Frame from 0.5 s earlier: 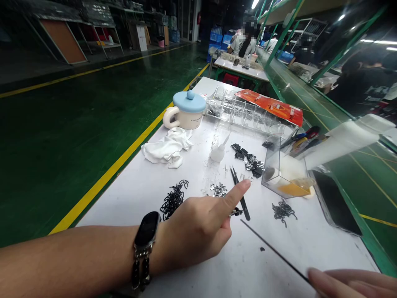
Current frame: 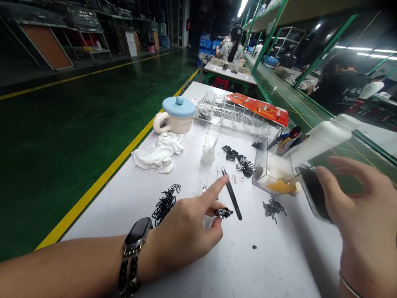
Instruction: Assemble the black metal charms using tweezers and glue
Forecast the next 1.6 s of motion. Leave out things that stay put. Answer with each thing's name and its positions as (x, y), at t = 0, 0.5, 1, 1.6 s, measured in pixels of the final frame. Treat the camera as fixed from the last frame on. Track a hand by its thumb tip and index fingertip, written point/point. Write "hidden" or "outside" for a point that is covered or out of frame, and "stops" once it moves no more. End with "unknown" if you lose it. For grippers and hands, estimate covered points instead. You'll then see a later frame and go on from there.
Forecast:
black metal charm assembly: (223, 214) (233, 221) stops
left hand: (215, 219)/(227, 176) (231, 227)/(223, 189) (237, 224)/(224, 192) (237, 223)/(227, 192)
right hand: (322, 177)/(332, 158) (236, 230)/(232, 213) (236, 231)/(233, 216) (232, 232)/(230, 215)

